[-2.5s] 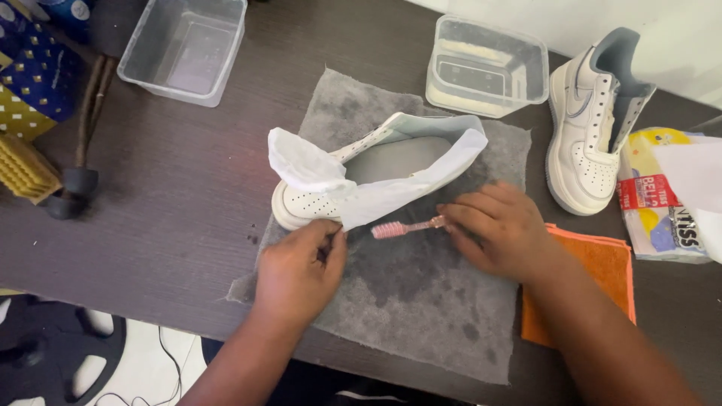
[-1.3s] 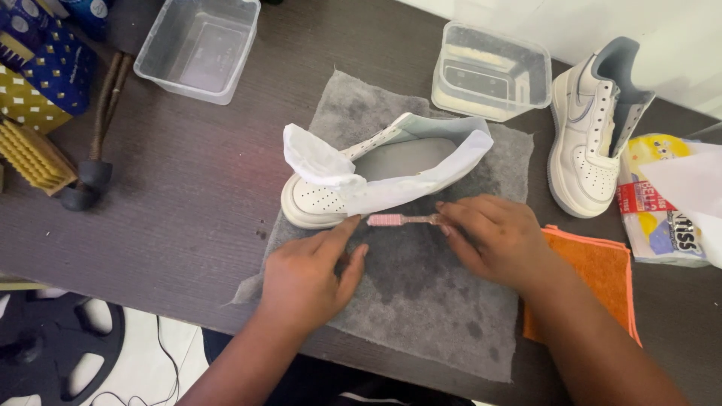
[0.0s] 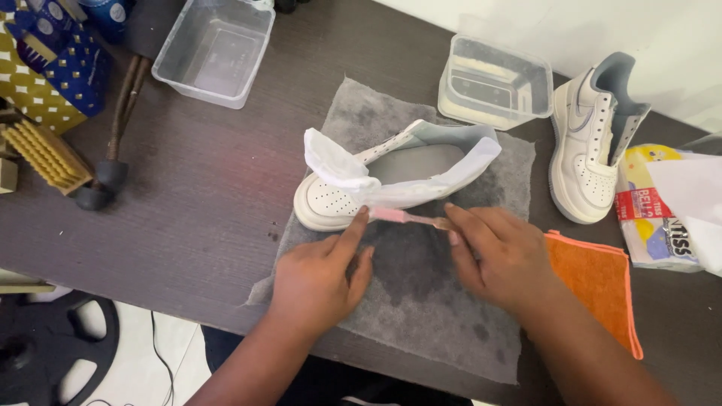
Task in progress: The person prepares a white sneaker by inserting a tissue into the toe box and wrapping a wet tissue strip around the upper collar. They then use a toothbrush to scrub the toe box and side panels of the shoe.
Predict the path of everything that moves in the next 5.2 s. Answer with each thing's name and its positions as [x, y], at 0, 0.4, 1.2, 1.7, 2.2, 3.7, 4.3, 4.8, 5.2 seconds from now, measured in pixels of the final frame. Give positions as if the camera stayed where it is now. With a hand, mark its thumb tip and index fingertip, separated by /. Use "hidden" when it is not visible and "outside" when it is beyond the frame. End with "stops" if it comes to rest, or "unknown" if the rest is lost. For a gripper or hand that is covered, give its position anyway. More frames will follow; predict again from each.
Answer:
pink toothbrush: [424, 221] [430, 216] [413, 219] [407, 226] [406, 232] [421, 216] [439, 211] [466, 201] [471, 204]
left hand: [366, 250]/[367, 213] [365, 248]/[364, 209] [346, 247]/[341, 228] [349, 319]/[342, 293] [318, 260]/[287, 220] [337, 236]/[332, 169] stops
right hand: [448, 230]/[444, 212] [454, 223]/[448, 214] [438, 223]/[435, 202] [430, 230]/[431, 217] [426, 234]/[423, 221] [437, 226]/[440, 223] [454, 219]/[454, 217] [483, 217]/[491, 198] [504, 207]/[512, 202]

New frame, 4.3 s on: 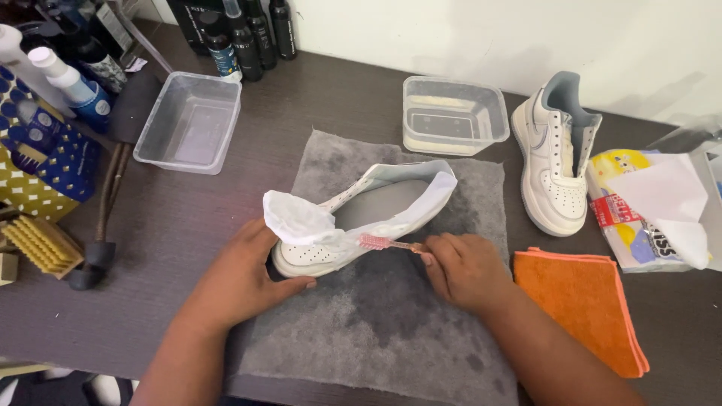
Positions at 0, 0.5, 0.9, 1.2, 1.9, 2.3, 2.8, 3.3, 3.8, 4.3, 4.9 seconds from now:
pink toothbrush: [410, 246] [425, 237] [423, 243] [412, 231] [400, 209] [394, 197] [385, 201] [396, 202] [403, 202] [422, 194] [442, 203]
right hand: [423, 253]/[426, 249] [444, 250]/[446, 232] [453, 242]/[458, 237] [437, 228]/[446, 227] [421, 198]/[420, 191] [413, 187]/[414, 181] [405, 192]/[405, 185] [424, 187]/[421, 189] [432, 189]/[425, 192] [456, 180]/[451, 179] [473, 201]/[469, 191]

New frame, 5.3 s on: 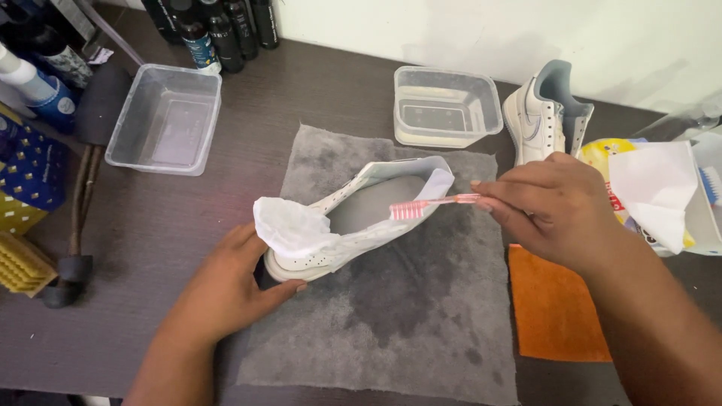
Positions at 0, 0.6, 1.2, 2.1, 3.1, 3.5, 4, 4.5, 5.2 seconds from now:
pink toothbrush: [444, 200] [450, 196] [412, 197] [481, 123] [434, 185] [410, 196] [410, 202] [432, 199] [414, 203]
right hand: [478, 201]/[474, 193] [481, 197]/[481, 185] [439, 187]/[441, 182] [500, 126]/[507, 138] [480, 174]/[471, 183] [441, 182]/[437, 192] [444, 182]/[433, 191] [468, 181]/[460, 188] [447, 187]/[440, 191]

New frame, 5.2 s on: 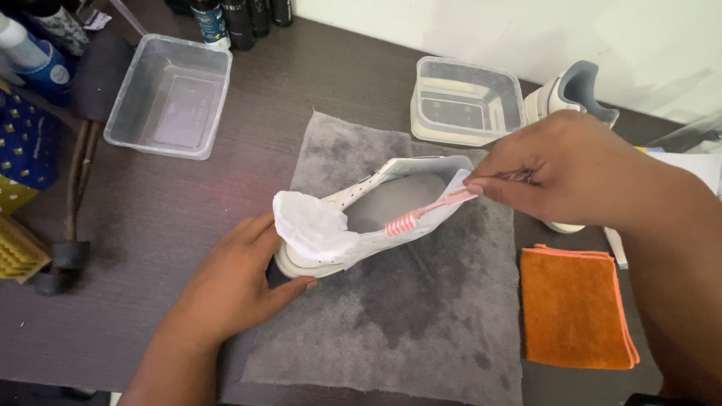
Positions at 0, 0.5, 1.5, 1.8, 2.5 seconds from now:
pink toothbrush: [440, 203] [448, 203] [513, 224] [470, 239] [453, 244]
right hand: [477, 188]/[467, 192] [487, 180]/[481, 187] [518, 262]/[510, 251] [473, 266]/[459, 252] [453, 275]/[444, 245]

